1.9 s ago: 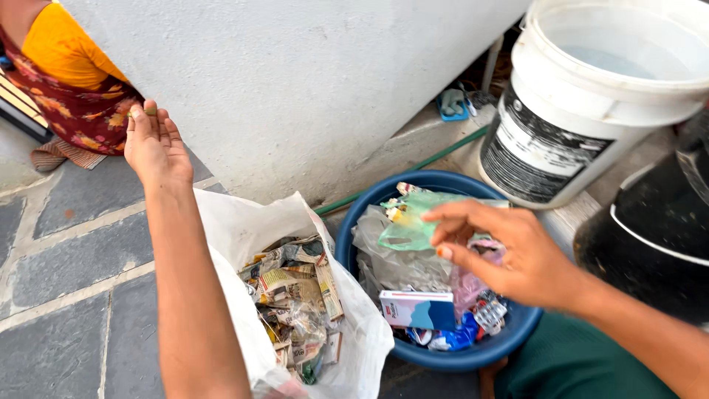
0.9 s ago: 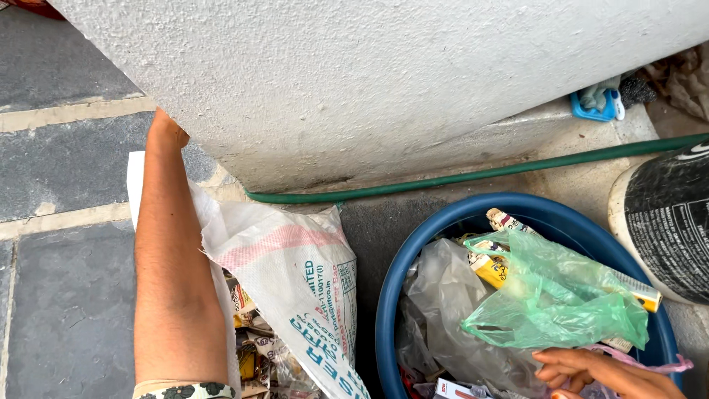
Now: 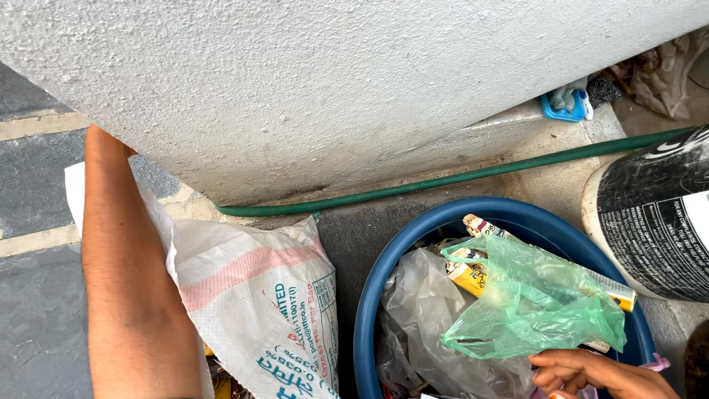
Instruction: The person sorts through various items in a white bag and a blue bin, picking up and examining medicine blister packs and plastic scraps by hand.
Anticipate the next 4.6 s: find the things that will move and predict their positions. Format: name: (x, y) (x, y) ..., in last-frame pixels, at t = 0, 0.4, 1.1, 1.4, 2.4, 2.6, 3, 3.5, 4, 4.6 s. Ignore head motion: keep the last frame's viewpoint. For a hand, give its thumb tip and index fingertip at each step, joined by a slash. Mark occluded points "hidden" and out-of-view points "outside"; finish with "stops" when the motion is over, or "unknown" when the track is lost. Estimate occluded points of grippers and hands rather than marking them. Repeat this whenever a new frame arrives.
white woven sack: (249, 305) (249, 305) (249, 305) (249, 305) (282, 299) (281, 299) (276, 318) (296, 320) (292, 313) (282, 311)
crumpled clear plastic wrapper: outside outside outside outside outside outside outside hidden hidden (285, 385)
left hand: (147, 56)/(163, 62) (145, 40)/(159, 43) outside (228, 390)/(252, 355) outside outside outside outside outside outside
right hand: (559, 389)/(543, 356) (552, 395)/(540, 363) outside outside outside outside outside (308, 356)/(308, 340) (309, 369)/(310, 349) (293, 372)/(285, 337)

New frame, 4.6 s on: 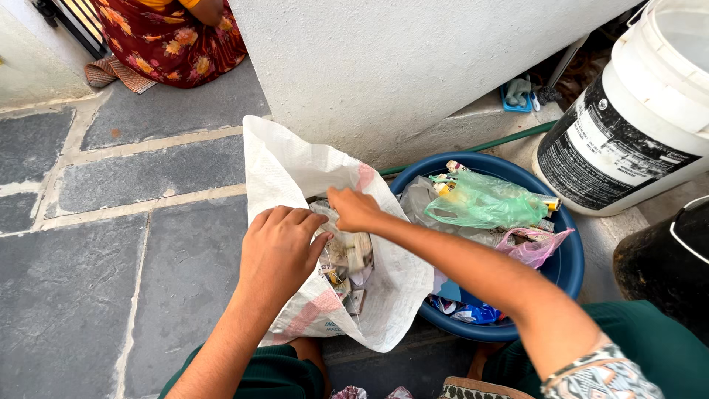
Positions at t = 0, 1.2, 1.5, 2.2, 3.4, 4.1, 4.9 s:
crumpled clear plastic wrapper: (336, 235) (523, 250) (523, 250) (507, 253) (497, 250) stops
left hand: (327, 235)/(321, 219) (406, 290)/(408, 272) (402, 309)/(402, 290) (402, 331)/(403, 306) (388, 349)/(395, 317) (330, 328)/(317, 288) (311, 351)/(306, 298)
right hand: (341, 222)/(337, 202) (537, 209)/(536, 192) (539, 206)/(535, 195) (541, 268)/(533, 253) (513, 265)/(503, 255) (429, 226)/(419, 182) (268, 251)/(260, 245)

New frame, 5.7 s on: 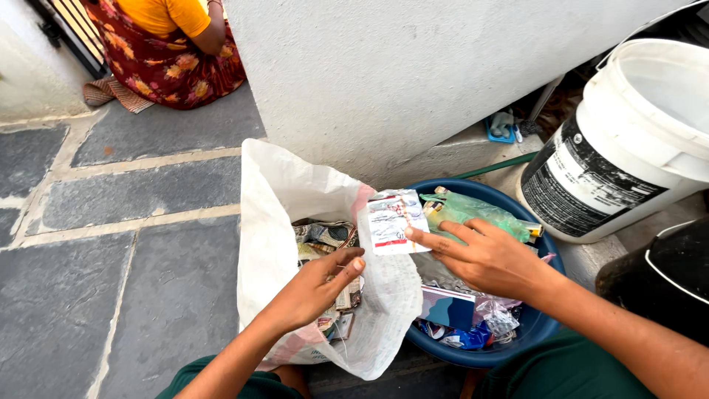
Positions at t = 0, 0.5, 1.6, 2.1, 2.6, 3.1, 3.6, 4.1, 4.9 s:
silver and red blister pack: (398, 222) (432, 240) (437, 276) (417, 278) (424, 251) (439, 260) (437, 261) (425, 271) (424, 281)
left hand: (360, 267)/(359, 257) (409, 259)/(414, 246) (424, 259)/(429, 260) (424, 247)/(427, 255) (419, 233)/(421, 235) (441, 254)/(442, 255) (436, 253)/(436, 255) (430, 258)/(429, 262) (430, 261)/(428, 265)
right hand: (443, 261)/(441, 247) (492, 283)/(479, 255) (464, 281)/(446, 265) (457, 277)/(447, 265) (464, 255)/(457, 238) (469, 260)/(471, 251) (460, 261)/(455, 244) (450, 265)/(448, 252) (447, 268)/(446, 253)

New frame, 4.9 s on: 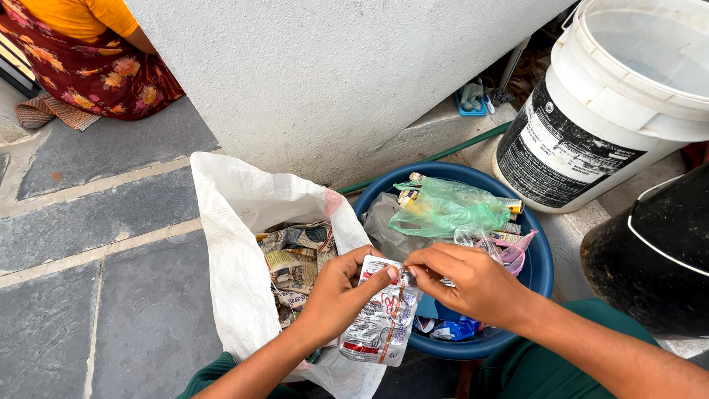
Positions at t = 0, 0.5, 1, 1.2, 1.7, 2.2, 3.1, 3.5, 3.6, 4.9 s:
silver and red blister pack: (381, 311) (379, 299) (389, 295) (389, 292) (390, 297) (390, 301) (401, 283) (400, 278) (400, 274) (398, 272)
left hand: (393, 273)/(393, 276) (389, 260)/(388, 267) (399, 267)/(395, 265) (399, 263)/(395, 264) (401, 269)/(397, 268) (400, 273)/(397, 270) (375, 249)/(385, 252) (380, 252)/(380, 256) (378, 251)/(379, 253) (384, 259)/(387, 248)
right hand: (412, 279)/(410, 263) (409, 276)/(407, 261) (425, 254)/(406, 240) (419, 265)/(405, 262) (419, 278)/(410, 271) (416, 276)/(411, 274) (420, 250)/(416, 250) (413, 258)/(405, 248) (410, 272)/(399, 249) (403, 277)/(389, 256)

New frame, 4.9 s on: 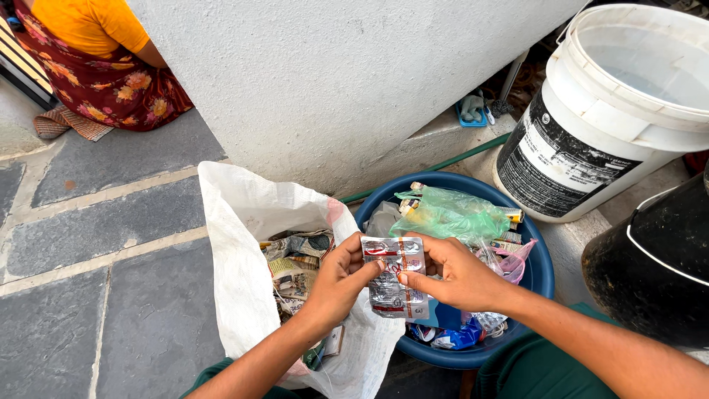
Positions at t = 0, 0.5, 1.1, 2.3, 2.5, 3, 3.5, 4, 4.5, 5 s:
silver and red blister pack: (395, 277) (390, 280) (393, 268) (396, 295) (396, 297) (397, 290) (406, 287) (408, 289) (407, 296) (407, 298)
left hand: (382, 264)/(385, 254) (381, 262)/(384, 254) (387, 265)/(387, 249) (395, 280)/(393, 277) (393, 280)/(391, 278) (397, 276)/(396, 272) (374, 255)/(381, 268) (377, 261)/(382, 265) (381, 262)/(382, 272) (392, 273)/(389, 270)
right hand: (400, 282)/(387, 262) (398, 280)/(387, 258) (409, 254)/(397, 250) (400, 279)/(390, 272) (400, 281)/(391, 275) (413, 278)/(399, 271) (406, 274)/(395, 265) (405, 272)/(397, 267) (406, 281)/(402, 273) (406, 268)/(399, 272)

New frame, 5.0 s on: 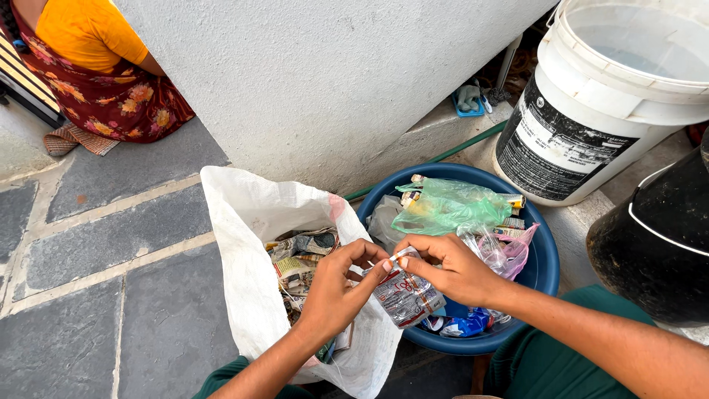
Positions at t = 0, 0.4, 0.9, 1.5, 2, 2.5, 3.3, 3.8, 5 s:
silver and red blister pack: (404, 289) (397, 296) (394, 300) (397, 279) (398, 265) (387, 234) (362, 232) (378, 215) (401, 218)
left hand: (388, 266)/(385, 263) (390, 274)/(387, 270) (391, 272)/(389, 270) (372, 251)/(374, 248) (381, 251)/(380, 235) (377, 248)/(372, 225) (382, 255)/(379, 237) (378, 256)/(379, 233) (376, 249)/(377, 243)
right hand: (402, 261)/(396, 265) (406, 267)/(400, 262) (404, 270)/(402, 265) (423, 246)/(409, 241) (433, 238)/(425, 234) (415, 249)/(403, 239) (401, 260)/(393, 255) (409, 251)/(403, 244) (404, 260)/(400, 252)

